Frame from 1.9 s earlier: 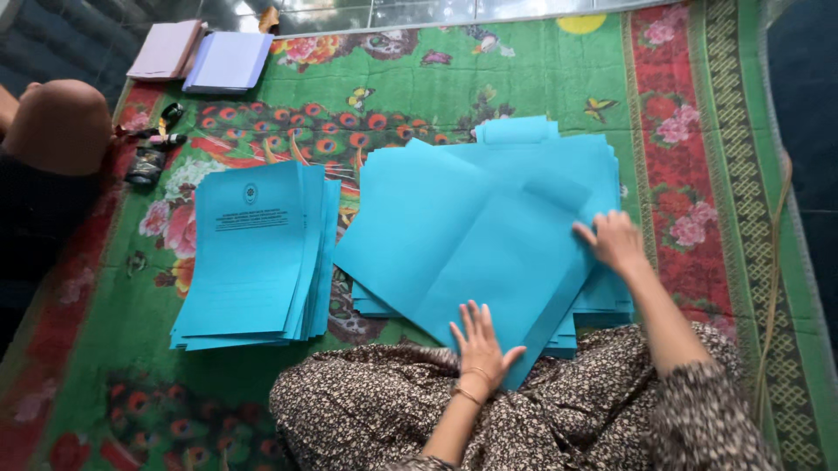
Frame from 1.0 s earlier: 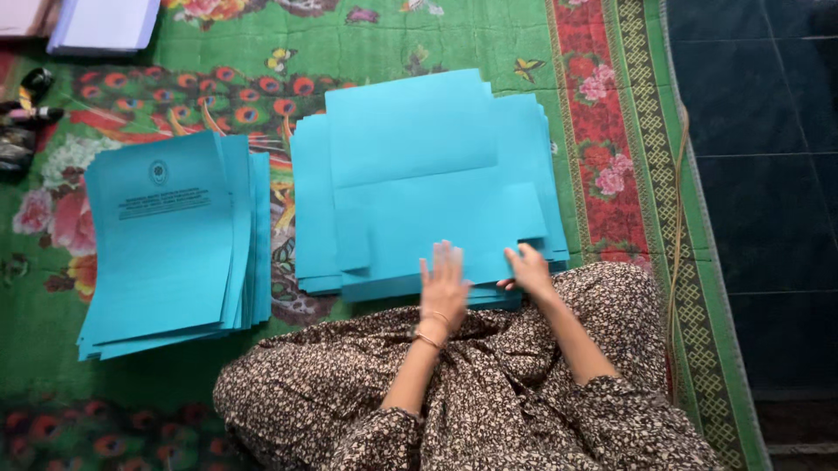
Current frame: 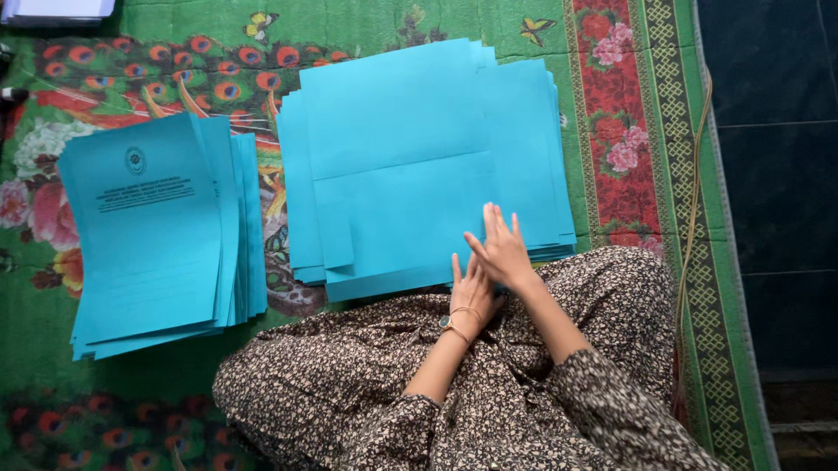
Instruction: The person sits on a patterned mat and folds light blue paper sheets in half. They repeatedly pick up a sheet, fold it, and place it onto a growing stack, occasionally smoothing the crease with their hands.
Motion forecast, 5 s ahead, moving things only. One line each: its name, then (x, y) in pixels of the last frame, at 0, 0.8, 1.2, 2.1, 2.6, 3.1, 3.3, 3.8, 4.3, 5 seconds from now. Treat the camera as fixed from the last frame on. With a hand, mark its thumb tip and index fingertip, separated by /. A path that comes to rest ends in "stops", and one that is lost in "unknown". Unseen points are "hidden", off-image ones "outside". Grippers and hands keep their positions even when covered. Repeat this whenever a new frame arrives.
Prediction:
light blue paper folder sheet: (401, 167) (410, 174) (433, 171) (434, 164) (440, 201) (438, 218) (440, 220) (439, 224) (410, 247) (404, 245)
left hand: (504, 300)/(497, 258) (499, 300)/(496, 258) (497, 306)/(503, 264) (406, 246)/(367, 219) (406, 247)/(370, 222) (409, 275)/(396, 262) (411, 289)/(406, 282) (320, 250)/(322, 224) (435, 201)/(418, 176) (350, 259)/(314, 254)
right hand: (461, 238)/(483, 206) (486, 149)/(494, 135) (517, 178)/(528, 151) (496, 182)/(542, 131) (522, 163)/(515, 168) (460, 229)/(472, 194) (429, 259)/(428, 226) (480, 206)/(501, 177) (447, 212)/(450, 179) (472, 220)/(489, 189)

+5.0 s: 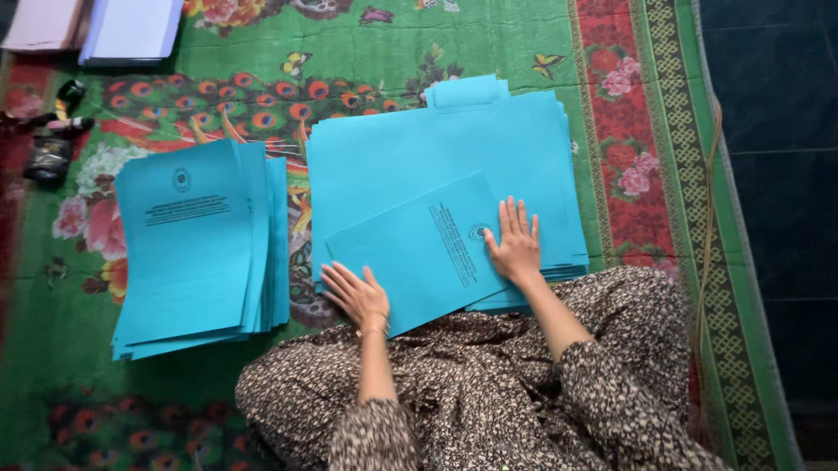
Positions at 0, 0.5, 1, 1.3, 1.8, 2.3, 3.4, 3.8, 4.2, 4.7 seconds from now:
light blue paper folder sheet: (419, 255) (441, 262) (264, 203) (188, 243) stops
light blue paper folder sheet: (435, 167) (435, 167) (435, 167) (435, 167) (435, 167) (435, 167) (440, 191) (432, 187) (417, 189) (417, 191)
left hand: (367, 267)/(334, 261) (387, 301)/(363, 284) (256, 312)/(227, 325) (214, 317)/(186, 341) (380, 272)/(358, 263) (439, 276)/(447, 251) (488, 298)/(479, 268) (495, 288)/(465, 266) (486, 274)/(461, 262) (539, 316)/(531, 264)
right hand: (484, 232)/(501, 203) (505, 237)/(517, 211) (522, 236)/(526, 214) (516, 241)/(522, 218) (475, 279)/(492, 233) (471, 307)/(486, 246) (477, 269)/(494, 231) (519, 253)/(571, 227) (518, 268)/(528, 236) (516, 253)/(524, 224)

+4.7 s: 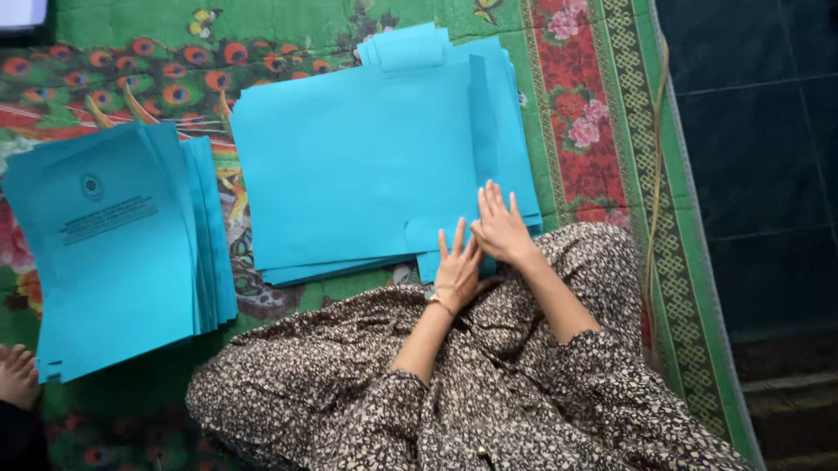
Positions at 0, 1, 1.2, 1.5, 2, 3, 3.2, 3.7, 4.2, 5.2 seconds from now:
light blue paper folder sheet: (367, 164) (377, 164) (387, 140) (404, 122) (398, 135) (408, 155) (404, 155) (402, 150) (399, 207) (403, 210)
left hand: (502, 284)/(490, 232) (485, 271)/(476, 249) (457, 277)/(432, 259) (387, 247)/(338, 230) (482, 270)/(472, 234) (476, 299)/(465, 263) (476, 298)/(465, 264) (471, 295)/(462, 262) (468, 299)/(462, 270) (408, 196)/(398, 170)
right hand: (473, 222)/(479, 190) (481, 81)/(495, 76) (515, 111)/(529, 108) (497, 197)/(520, 185) (476, 232)/(482, 201) (466, 167)/(504, 112) (459, 150)/(501, 98) (465, 129)/(476, 104) (501, 177)/(482, 178) (437, 192)/(434, 158)

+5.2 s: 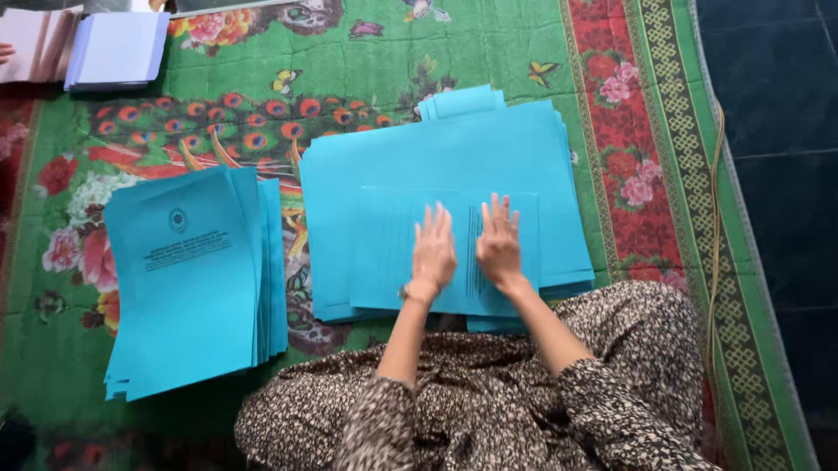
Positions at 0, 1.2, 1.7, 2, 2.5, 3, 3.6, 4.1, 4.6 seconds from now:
light blue paper folder sheet: (448, 251) (450, 251) (448, 256) (400, 267) (201, 253) (181, 285) stops
light blue paper folder sheet: (439, 167) (439, 167) (439, 167) (439, 167) (439, 167) (439, 167) (439, 167) (439, 167) (438, 207)
left hand: (456, 239)/(448, 214) (387, 266)/(352, 256) (374, 278)/(361, 263) (327, 316)/(312, 308) (220, 349)/(200, 365) (232, 346)/(169, 390) (477, 334)/(437, 296) stops
right hand: (483, 236)/(482, 204) (486, 269)/(497, 240) (499, 263)/(502, 243) (512, 255)/(508, 236) (494, 265)/(502, 240) (494, 267)/(503, 240) (495, 269)/(504, 242) (466, 332)/(472, 279) (502, 307)/(479, 292)

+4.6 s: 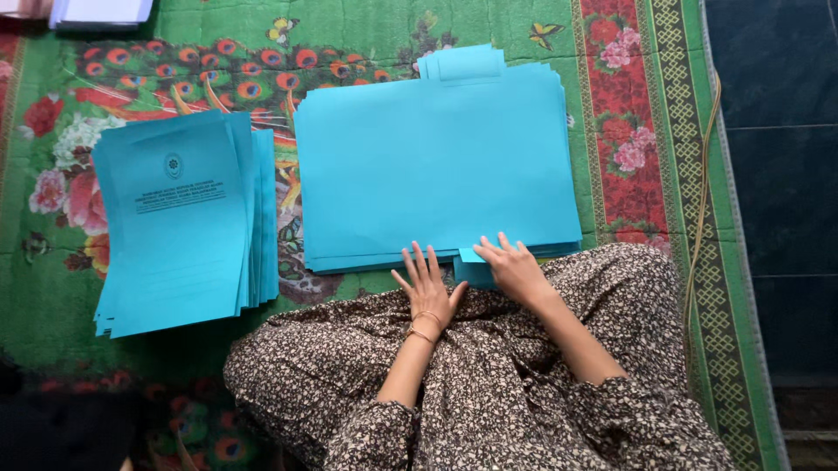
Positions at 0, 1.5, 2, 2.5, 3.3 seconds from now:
left hand: (469, 284)/(434, 248) (488, 288)/(468, 250) (491, 288)/(474, 258) (487, 292)/(480, 266) (432, 268)/(428, 272)
right hand: (495, 264)/(473, 249) (469, 258)/(468, 221) (492, 253)/(473, 227) (493, 222)/(477, 208) (445, 311)/(428, 267)

